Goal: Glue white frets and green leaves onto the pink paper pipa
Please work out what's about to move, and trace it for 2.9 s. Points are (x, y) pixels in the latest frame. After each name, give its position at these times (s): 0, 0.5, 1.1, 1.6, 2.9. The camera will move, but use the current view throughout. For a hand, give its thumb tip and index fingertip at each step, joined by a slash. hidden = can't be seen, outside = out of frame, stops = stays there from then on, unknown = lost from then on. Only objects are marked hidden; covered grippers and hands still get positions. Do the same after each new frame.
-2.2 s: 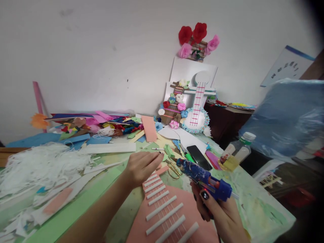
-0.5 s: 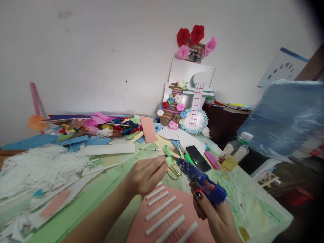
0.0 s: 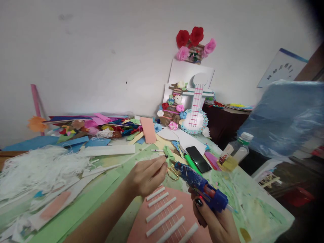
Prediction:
blue hot glue gun: (201, 186) (202, 186) (190, 198) (194, 197) (207, 180)
left hand: (165, 170)/(168, 170) (165, 172)/(168, 170) (166, 171)/(169, 168) (166, 173)/(169, 169) (159, 165)/(163, 163)
right hand: (197, 200)/(192, 197) (196, 199)/(190, 194) (187, 206)/(186, 194) (188, 210)/(189, 194) (211, 190)/(209, 179)

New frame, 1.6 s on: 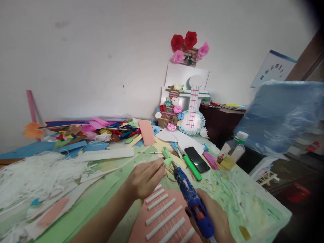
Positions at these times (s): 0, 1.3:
blue hot glue gun: (192, 197) (205, 179)
left hand: (164, 173)/(166, 170) (157, 167)/(160, 165)
right hand: (187, 210)/(188, 194) (209, 189)/(207, 178)

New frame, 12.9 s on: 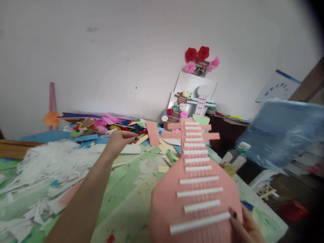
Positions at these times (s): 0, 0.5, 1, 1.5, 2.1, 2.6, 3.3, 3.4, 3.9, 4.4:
pink paper pipa: (197, 181) (161, 139) (159, 144) stops
green paper leaf: (205, 121) (183, 103) (178, 111) (177, 109) (176, 108) stops
left hand: (138, 138)/(138, 135) (114, 130)/(113, 131) (124, 131)/(120, 137) (135, 137)/(133, 137) (141, 136)/(138, 138) (138, 138)/(136, 141) (135, 138)/(134, 142) (135, 137)/(134, 140) (137, 135)/(135, 137) (134, 134)/(133, 137)
right hand: (225, 210)/(225, 197) (176, 153)/(178, 149) (171, 156)/(175, 151) stops

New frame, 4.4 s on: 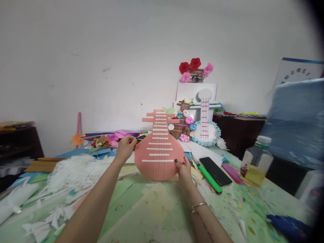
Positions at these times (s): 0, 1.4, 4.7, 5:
blue hot glue gun: (288, 227) hidden (218, 168) (183, 168)
pink paper pipa: (159, 148) (150, 149) (184, 195) (175, 196)
green paper leaf: (171, 111) (156, 108) hidden (154, 159)
left hand: (137, 140)/(136, 143) (127, 126)/(123, 116) (145, 169)/(146, 166) (142, 175)/(145, 169)
right hand: (174, 160)/(178, 155) (170, 160)/(173, 153) (203, 174)/(199, 180) (173, 177)/(173, 184)

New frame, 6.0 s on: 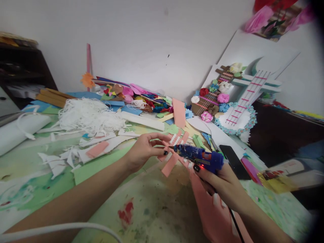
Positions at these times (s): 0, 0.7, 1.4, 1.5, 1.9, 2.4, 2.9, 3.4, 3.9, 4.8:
blue hot glue gun: (200, 157) (201, 159) (199, 157) (200, 156) (200, 156) (201, 157) (206, 156) (207, 158) (205, 156) (206, 155)
left hand: (170, 152)/(171, 142) (169, 153)/(171, 141) (170, 153)/(171, 141) (170, 154)/(171, 141) (171, 153)/(171, 141) (171, 153)/(172, 141) (168, 159)/(175, 138) (166, 164)/(176, 137) stops
right hand: (195, 167)/(203, 182) (197, 167)/(207, 181) (195, 165)/(204, 181) (196, 165)/(204, 180) (195, 166)/(205, 179) (196, 167)/(207, 180) (200, 166)/(208, 176) (203, 167)/(211, 179) (201, 166)/(210, 180) (201, 164)/(208, 178)

